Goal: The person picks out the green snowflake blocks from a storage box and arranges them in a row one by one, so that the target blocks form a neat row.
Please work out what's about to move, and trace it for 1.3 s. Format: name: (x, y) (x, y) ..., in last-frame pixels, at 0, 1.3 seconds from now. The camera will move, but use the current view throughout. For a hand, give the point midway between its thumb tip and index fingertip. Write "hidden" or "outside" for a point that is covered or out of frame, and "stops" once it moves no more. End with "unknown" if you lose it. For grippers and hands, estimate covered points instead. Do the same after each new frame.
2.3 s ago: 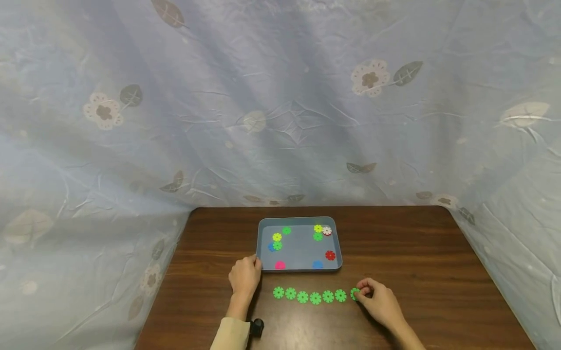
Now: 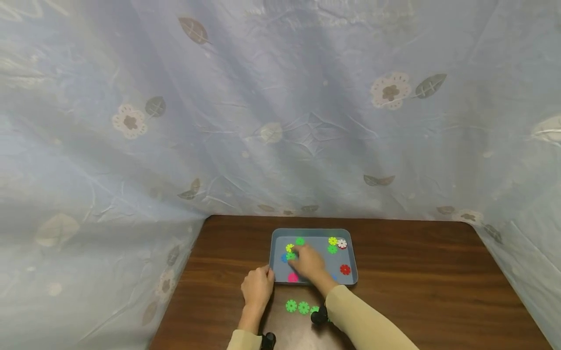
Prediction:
green snowflake block: (291, 257) (326, 261)
right hand: (289, 255) (326, 259)

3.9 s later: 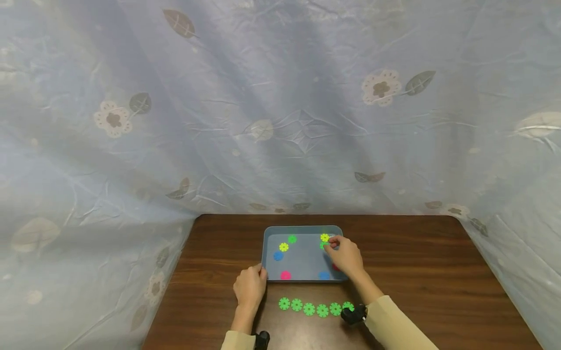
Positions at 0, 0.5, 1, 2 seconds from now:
green snowflake block: (292, 239) (292, 239) (293, 239) (310, 240)
right hand: (325, 243) (298, 237) (292, 239) (308, 237)

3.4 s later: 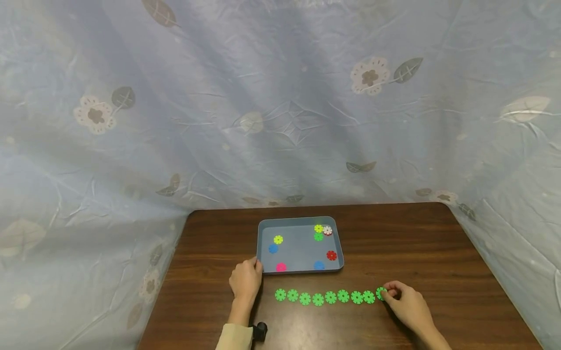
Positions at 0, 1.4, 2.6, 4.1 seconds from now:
green snowflake block: (318, 236) hidden (317, 238) (377, 268)
left hand: (258, 259) (258, 260) (257, 259) (254, 246)
right hand: (380, 290) (315, 230) (318, 236) (376, 262)

